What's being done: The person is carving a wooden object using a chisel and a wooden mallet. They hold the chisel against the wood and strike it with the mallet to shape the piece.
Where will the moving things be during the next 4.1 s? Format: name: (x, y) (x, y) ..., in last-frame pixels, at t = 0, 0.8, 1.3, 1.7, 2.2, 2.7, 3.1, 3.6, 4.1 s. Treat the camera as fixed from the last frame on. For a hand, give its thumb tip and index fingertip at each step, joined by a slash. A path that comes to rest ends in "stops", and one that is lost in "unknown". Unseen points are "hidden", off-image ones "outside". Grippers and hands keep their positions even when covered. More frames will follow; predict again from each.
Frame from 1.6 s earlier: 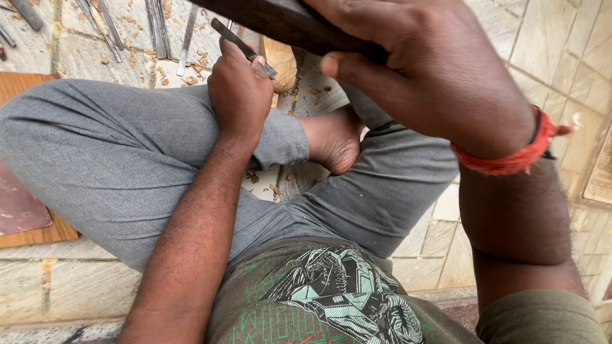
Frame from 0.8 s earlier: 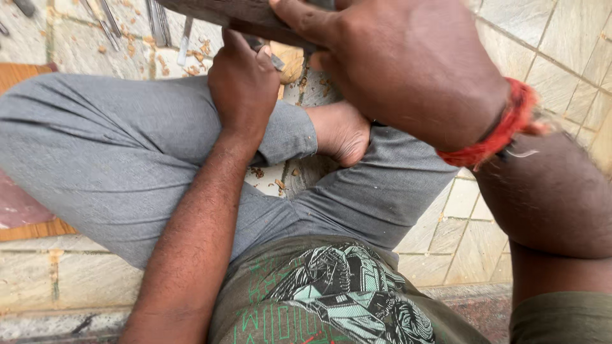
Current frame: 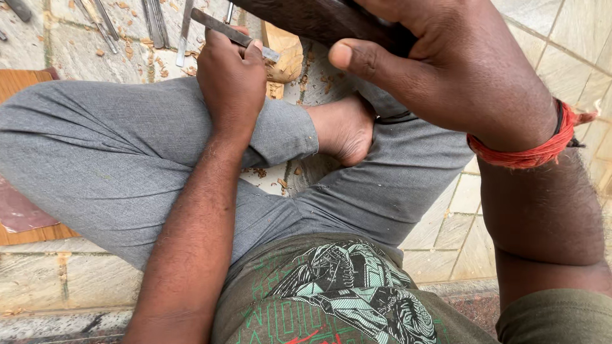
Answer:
dark wooden mallet: (320, 19) (246, 14) (253, 19) (273, 18) (303, 21) (518, 99) (483, 102) (480, 91) (402, 40)
flat steel chisel: (235, 35) (251, 42) (258, 44) (255, 40) (265, 40) (235, 13) outside (311, 12) (313, 13)
left hand: (256, 44)/(240, 33) (260, 45)/(239, 38) (264, 48)/(240, 35) (268, 48)/(241, 35) (284, 49)/(262, 47) (257, 34)/(244, 13) (294, 11)/outside (311, 20)/(310, 15) (307, 33)/(306, 21)
right hand: (349, 63)/(347, 10) (319, 36)/(290, 2) (326, 54)/(293, 4) (321, 50)/(297, 2) (368, 84)/(357, 3) (481, 157)/(487, 126) (451, 169)/(462, 140) (455, 158)/(476, 106) (399, 80)/(427, 9)

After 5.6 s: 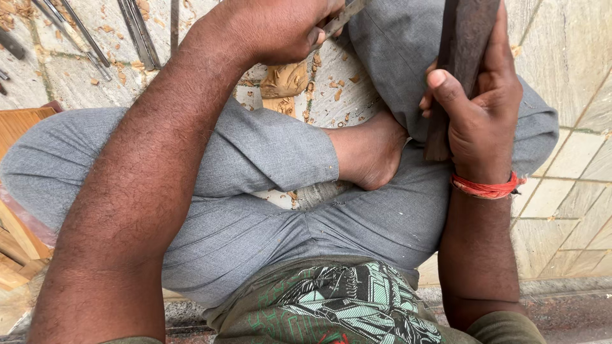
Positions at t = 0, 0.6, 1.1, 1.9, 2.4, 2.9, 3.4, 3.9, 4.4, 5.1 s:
dark wooden mallet: (465, 48) (425, 52) (444, 52) (436, 60) (471, 46) (429, 52) (442, 54) (457, 96) (471, 90) (461, 0)
flat steel chisel: (342, 17) (339, 23) (330, 26) (323, 30) (321, 32) (318, 35) (315, 38) (311, 39) (302, 36) (306, 5)
left hand: (321, 36)/(329, 19) (320, 40)/(333, 14) (310, 32)/(320, 18) (316, 39)/(310, 27) unknown
right hand: (429, 78)/(486, 5) (406, 92)/(448, 13) (412, 80)/(455, 9) (416, 87)/(440, 22) (436, 67)/(460, 33) (417, 79)/(430, 45) (424, 75)/(440, 58) (424, 66)/(434, 56) (453, 47)/(453, 47) (414, 29)/outside

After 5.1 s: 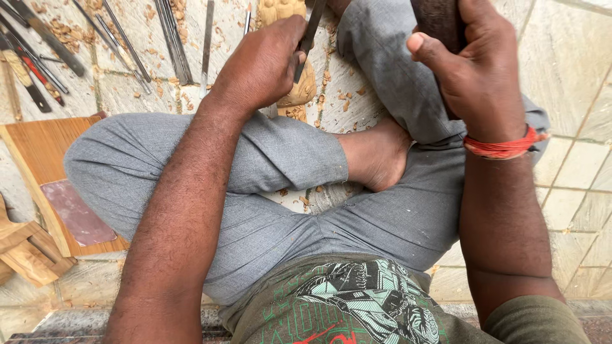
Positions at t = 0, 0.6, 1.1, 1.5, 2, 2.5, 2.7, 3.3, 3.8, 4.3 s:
dark wooden mallet: (440, 23) (419, 6) (388, 12) (419, 11) (402, 17) (560, 144) (568, 137) (570, 143) (578, 141) (569, 149)
flat steel chisel: (309, 36) (306, 26) (304, 28) (300, 27) (285, 25) (236, 5) (233, 43) (247, 43) stops
carved wooden paw-shaped leg: (295, 62) (295, 62) (295, 62) (295, 62) (295, 62) (295, 62) (295, 62) (295, 62) (295, 62) (292, 92)
left hand: (304, 53)/(298, 40) (300, 53)/(293, 39) (294, 51)/(290, 36) (293, 52)/(287, 36) (283, 58)/(278, 45) (245, 39)/(240, 43) (238, 50)/(226, 56) (202, 35)/(190, 36) (230, 24)/(229, 18) (296, 85)/(299, 80)
right hand: (402, 49)/(421, 9) (409, 49)/outside (403, 57)/(415, 8) (402, 50)/(420, 18) (410, 72)/outside (517, 184)/(525, 170) (512, 177)/(523, 167) (517, 167)/(523, 170) (510, 176)/(517, 176) (520, 182)/(521, 179)

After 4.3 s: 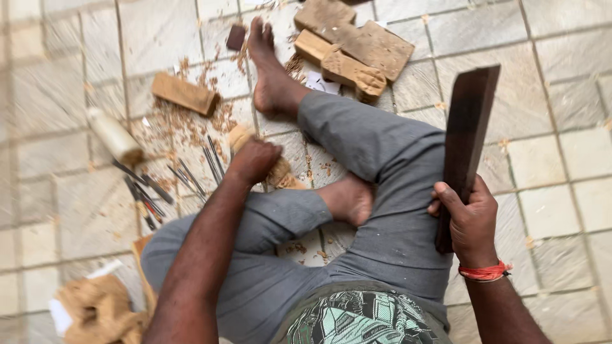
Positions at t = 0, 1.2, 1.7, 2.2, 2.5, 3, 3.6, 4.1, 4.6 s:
dark wooden mallet: (465, 148) (470, 143) (480, 146) (474, 160) (474, 170) (472, 152) (382, 148) (376, 122) (330, 127)
flat steel chisel: (226, 139) (226, 139) (226, 139) (226, 139) (226, 139) (200, 129) (296, 132) (279, 138) (278, 138)
carved wooden paw-shaped leg: (268, 162) (281, 139) (274, 138) (266, 131) (259, 137) stops
left hand: (271, 157)/(273, 153) (302, 151)/(286, 165) (297, 151)/(282, 166) (289, 157)/(274, 157) (221, 140)/(220, 147) (212, 136)/(209, 136) (317, 119)/(320, 123) (307, 116)/(306, 129) (304, 117)/(306, 130)
right hand: (440, 184)/(445, 182) (434, 180)/(445, 178) (442, 180)/(450, 182) (436, 193)/(449, 190) (445, 191)/(454, 191) (438, 186)/(450, 186) (369, 201)/(377, 180) (355, 175)/(372, 144) (323, 177)/(349, 139)

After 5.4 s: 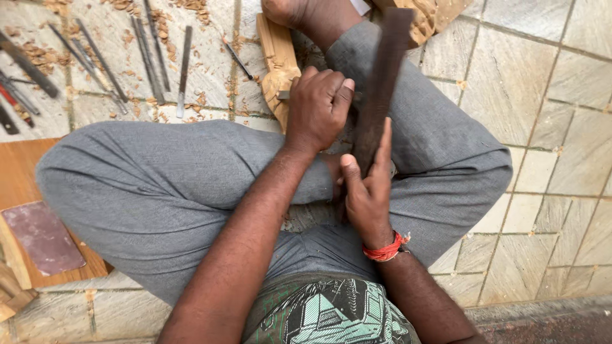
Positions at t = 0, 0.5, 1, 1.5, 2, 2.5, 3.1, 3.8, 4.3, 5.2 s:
dark wooden mallet: (379, 105) (417, 104) (389, 116) (422, 110) (401, 103) (371, 108) (411, 95) (373, 84) (371, 83) (403, 110)
flat steel chisel: (320, 96) (317, 95) (320, 99) (315, 91) (318, 91) (313, 93) (324, 81) (317, 81) (316, 79) (323, 95)
left hand: (350, 82)/(339, 98) (351, 81)/(342, 97) (350, 86)/(339, 101) (352, 81)/(340, 98) (353, 75)/(342, 91) (344, 72)/(336, 90) (356, 61)/(344, 83) (347, 54)/(340, 77) (346, 53)/(336, 79) (358, 80)/(349, 100)
right hand: (347, 159)/(392, 121) (365, 154)/(415, 126) (347, 159)/(395, 124) (372, 159)/(420, 131) (355, 158)/(403, 122) (358, 160)/(400, 121) (368, 152)/(414, 115) (362, 151)/(406, 109) (358, 150)/(402, 108) (358, 165)/(409, 130)

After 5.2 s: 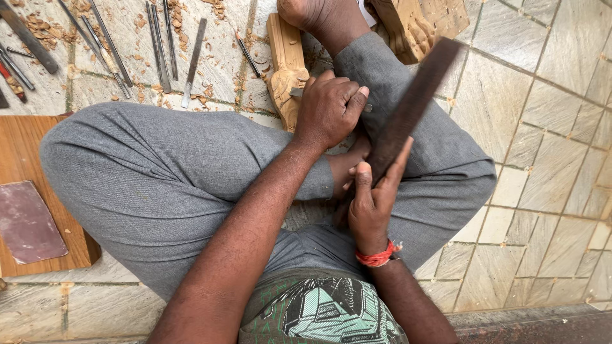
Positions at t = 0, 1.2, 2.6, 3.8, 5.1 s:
dark wooden mallet: (404, 119) (401, 126) (408, 131) (385, 134) (434, 134)
flat steel chisel: (331, 99) (334, 110) (331, 115) (327, 118) (349, 109)
left hand: (365, 90)/(353, 107) (361, 105)/(352, 119) (360, 119)/(345, 129) (355, 124)/(343, 128) (384, 99)/(362, 117)
right hand: (360, 165)/(406, 138) (358, 172)/(407, 144) (359, 175)/(408, 147) (345, 181)/(392, 151) (385, 170)/(435, 150)

